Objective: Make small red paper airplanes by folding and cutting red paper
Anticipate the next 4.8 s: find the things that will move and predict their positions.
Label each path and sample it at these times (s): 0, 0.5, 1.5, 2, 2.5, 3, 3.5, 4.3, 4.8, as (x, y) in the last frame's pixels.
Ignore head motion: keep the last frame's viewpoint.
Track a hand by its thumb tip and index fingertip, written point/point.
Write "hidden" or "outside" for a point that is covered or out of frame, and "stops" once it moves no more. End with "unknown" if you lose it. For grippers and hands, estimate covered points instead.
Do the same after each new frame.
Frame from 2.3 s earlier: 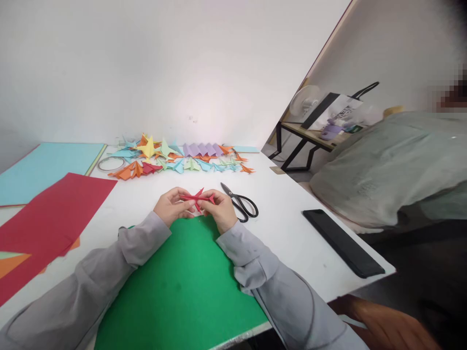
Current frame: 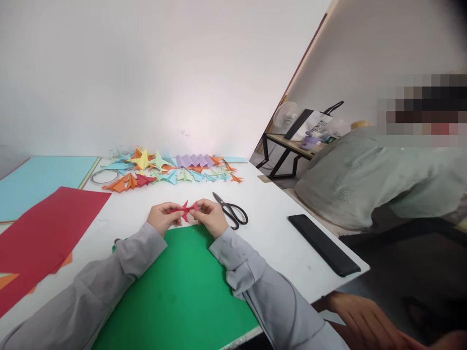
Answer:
small red paper airplane: (185, 210) (186, 211) (194, 201) (227, 187) stops
large red paper sheet: (48, 227) (48, 227) (48, 227) (48, 227) (48, 227) (48, 227) (100, 213) (176, 193) (188, 204)
right hand: (189, 212)/(194, 211) (188, 212)/(192, 210) (199, 201)/(203, 202) (230, 190)/(230, 189) (225, 194)/(226, 183) (184, 229)/(179, 229) (181, 229)/(178, 229) (196, 203)/(191, 195) (202, 199)/(200, 197)

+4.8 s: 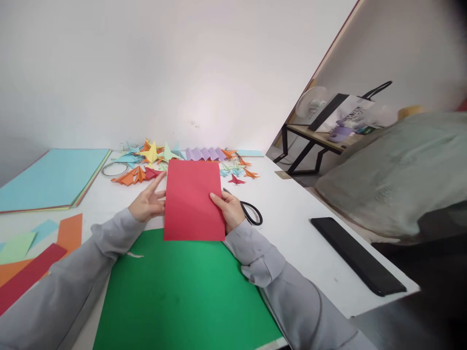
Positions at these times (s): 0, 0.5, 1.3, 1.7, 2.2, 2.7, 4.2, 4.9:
large red paper sheet: (193, 199) (190, 203) (185, 190) (188, 197) (188, 205) (189, 206) (184, 211) (187, 209)
left hand: (170, 210)/(167, 173) (175, 209)/(173, 201) (176, 208)/(176, 202) (181, 211)/(181, 212) (181, 197)/(170, 183) (183, 198)/(177, 191) (180, 192)/(180, 194) (178, 189)/(175, 192)
right hand: (210, 194)/(209, 191) (219, 188)/(211, 183) (229, 185)/(212, 185) (217, 189)/(210, 191) (208, 199)/(215, 186) stops

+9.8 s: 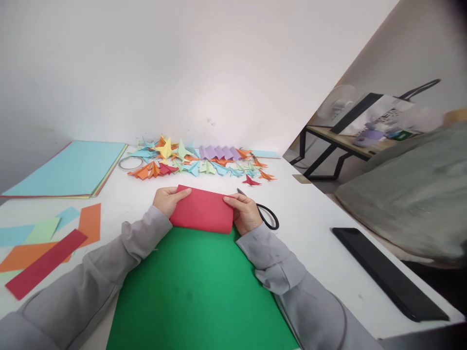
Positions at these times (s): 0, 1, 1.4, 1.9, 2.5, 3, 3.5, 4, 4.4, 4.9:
large red paper sheet: (204, 209) (201, 208) (201, 207) (205, 211) (212, 215) (214, 218) (215, 213) (207, 195) (196, 196) (195, 230)
left hand: (193, 188)/(190, 192) (193, 186)/(191, 189) (192, 186)/(189, 189) (194, 193)/(185, 194) (216, 238)/(213, 211) (215, 238)/(213, 215) (205, 221)/(210, 210) (193, 199)/(197, 197) (205, 204)/(197, 199) (194, 198)/(190, 197)
right hand: (223, 198)/(228, 200) (223, 198)/(226, 199) (222, 198)/(225, 198) (223, 197)/(228, 198) (217, 201)/(222, 202) (218, 205)/(221, 206) (221, 200)/(227, 201) (241, 181)/(229, 190) (213, 201)/(215, 203) (212, 219)/(213, 219)

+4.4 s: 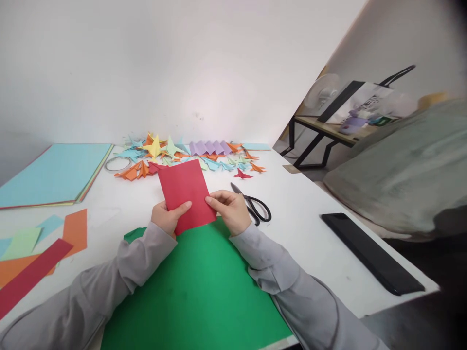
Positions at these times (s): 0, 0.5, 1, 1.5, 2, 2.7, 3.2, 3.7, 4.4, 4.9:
large red paper sheet: (186, 194) (187, 229) (192, 223) (192, 223) (190, 216) (188, 207) (189, 206) (189, 207) (192, 217) (193, 219)
left hand: (196, 202)/(188, 198) (183, 197)/(181, 197) (188, 192)/(184, 198) (188, 192)/(184, 197) (184, 188)/(181, 192) (178, 181)/(175, 186) (178, 183)/(174, 187) (177, 183)/(173, 187) (173, 194)/(173, 199) (174, 198)/(173, 198)
right hand: (203, 198)/(206, 200) (203, 217)/(205, 216) (206, 209)/(207, 209) (206, 209)/(208, 208) (206, 207)/(209, 207) (211, 196)/(214, 201) (211, 195)/(214, 202) (212, 194)/(214, 202) (208, 202)/(216, 213) (207, 205)/(212, 211)

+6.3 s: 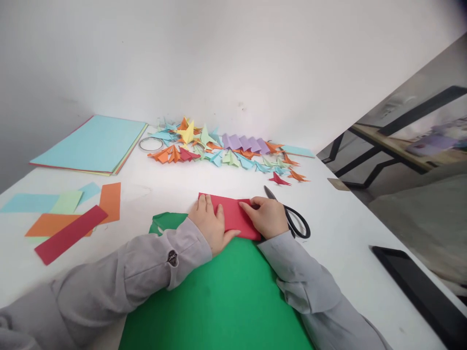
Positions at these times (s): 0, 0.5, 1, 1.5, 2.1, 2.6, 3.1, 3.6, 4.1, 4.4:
large red paper sheet: (229, 215) (238, 217) (245, 215) (249, 214) (244, 215) stops
left hand: (238, 232)/(219, 204) (238, 232)/(228, 206) (237, 234)/(228, 205) (237, 232)/(228, 205) (235, 233)/(228, 205) (236, 232)/(227, 204) (237, 235)/(230, 208) (223, 260)/(234, 230) (235, 267)/(256, 237) (252, 298)/(270, 249)
right hand: (241, 201)/(249, 213) (242, 200)/(247, 208) (248, 204)/(252, 205) (247, 203)/(253, 209) (247, 203)/(239, 203) (240, 204)/(239, 204) (232, 207)/(228, 199) (233, 203)/(228, 199) stops

